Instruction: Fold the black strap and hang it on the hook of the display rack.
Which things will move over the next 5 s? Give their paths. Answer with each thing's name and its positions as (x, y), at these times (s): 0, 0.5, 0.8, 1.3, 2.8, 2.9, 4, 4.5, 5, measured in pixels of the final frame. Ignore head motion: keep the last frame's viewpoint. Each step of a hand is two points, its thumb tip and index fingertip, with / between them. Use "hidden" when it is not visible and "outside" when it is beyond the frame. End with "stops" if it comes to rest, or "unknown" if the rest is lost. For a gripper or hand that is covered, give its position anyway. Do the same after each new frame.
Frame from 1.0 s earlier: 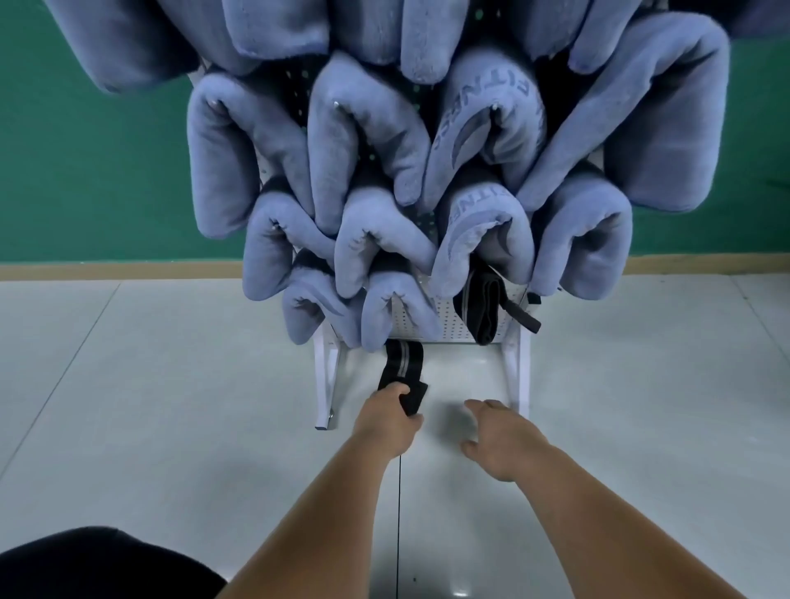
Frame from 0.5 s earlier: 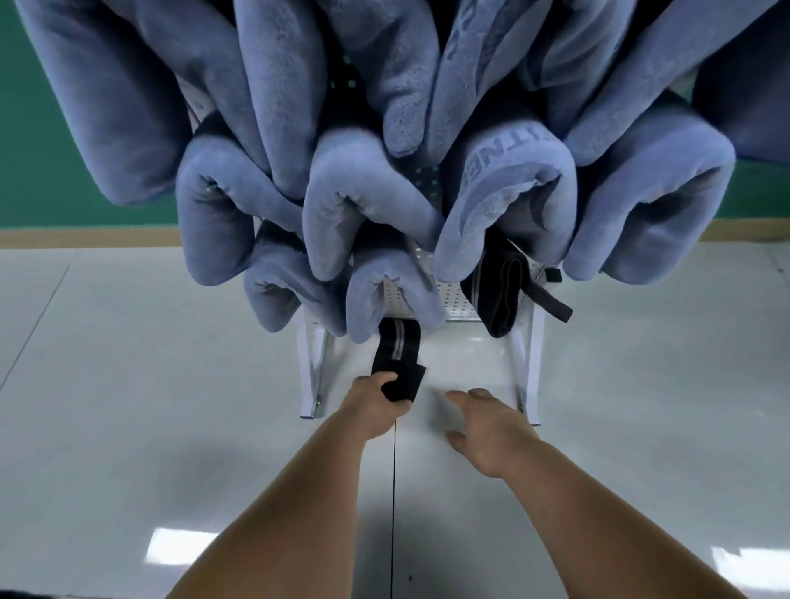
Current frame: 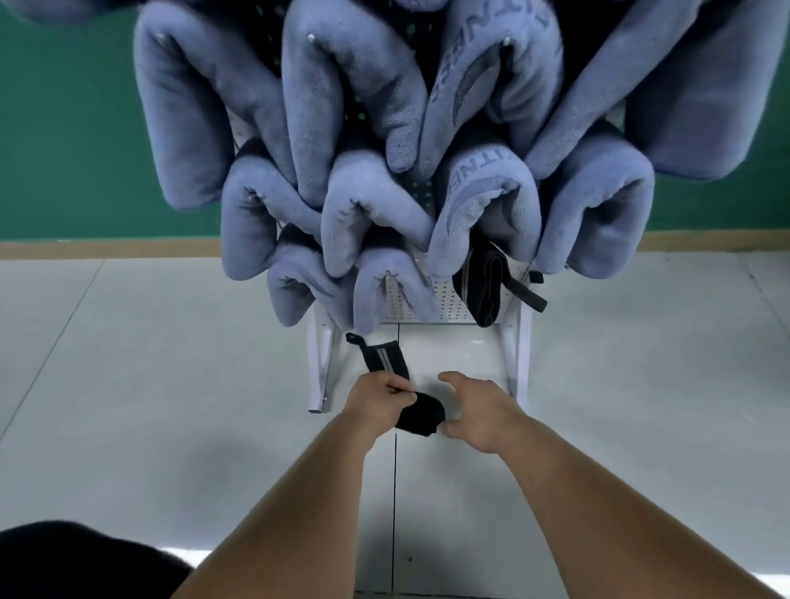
black strap with grey stripes: (405, 393) (454, 411) (549, 391) (531, 438) (582, 351) (590, 346) (578, 338) (562, 330) (553, 340)
left hand: (413, 398)/(416, 391) (436, 357)/(437, 344) (482, 369)/(538, 330) (552, 276)/(542, 301) (559, 273)/(555, 278) (553, 272)/(546, 295) (554, 275)/(544, 308) (541, 295)/(524, 287) (521, 338)/(522, 303)
right hand: (439, 428)/(441, 372) (470, 398)/(477, 368) (577, 343)/(567, 337) (657, 323)/(616, 286) (609, 295)/(604, 271) (613, 292)/(611, 269) (601, 301)/(600, 263) (599, 340)/(576, 328) (589, 293)/(556, 307)

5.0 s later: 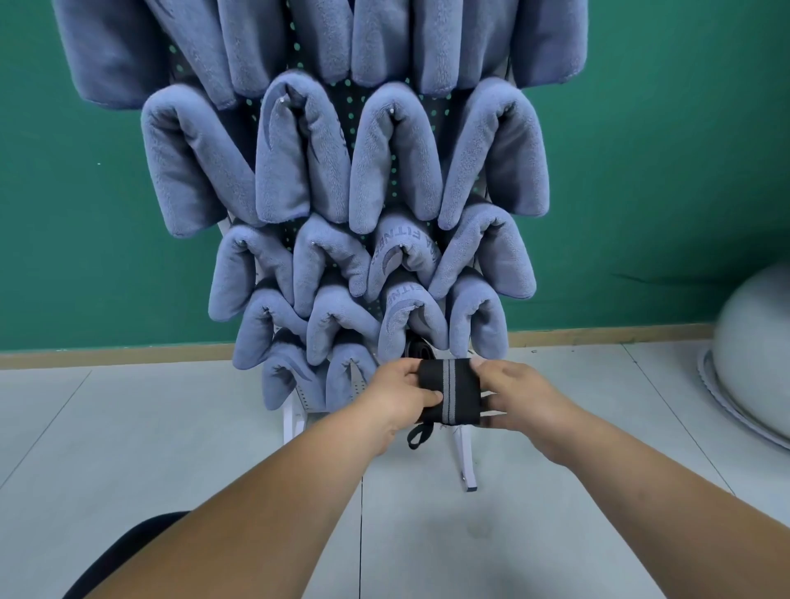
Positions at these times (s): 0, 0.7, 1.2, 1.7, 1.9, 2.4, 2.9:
black strap with grey stripes: (449, 392) (483, 389) (487, 358) (475, 347) (468, 355) (462, 356) (459, 362)
left hand: (439, 397)/(439, 375) (461, 390)/(452, 378) (463, 387)/(456, 333) (455, 380)/(452, 335) (447, 376)/(452, 337) (438, 387)/(437, 349) (433, 404)/(430, 367)
right hand: (470, 363)/(456, 374) (486, 384)/(491, 387) (491, 358)/(497, 357) (476, 346)/(484, 342) (471, 362)/(482, 360) (455, 357)/(472, 367) (456, 407)/(476, 393)

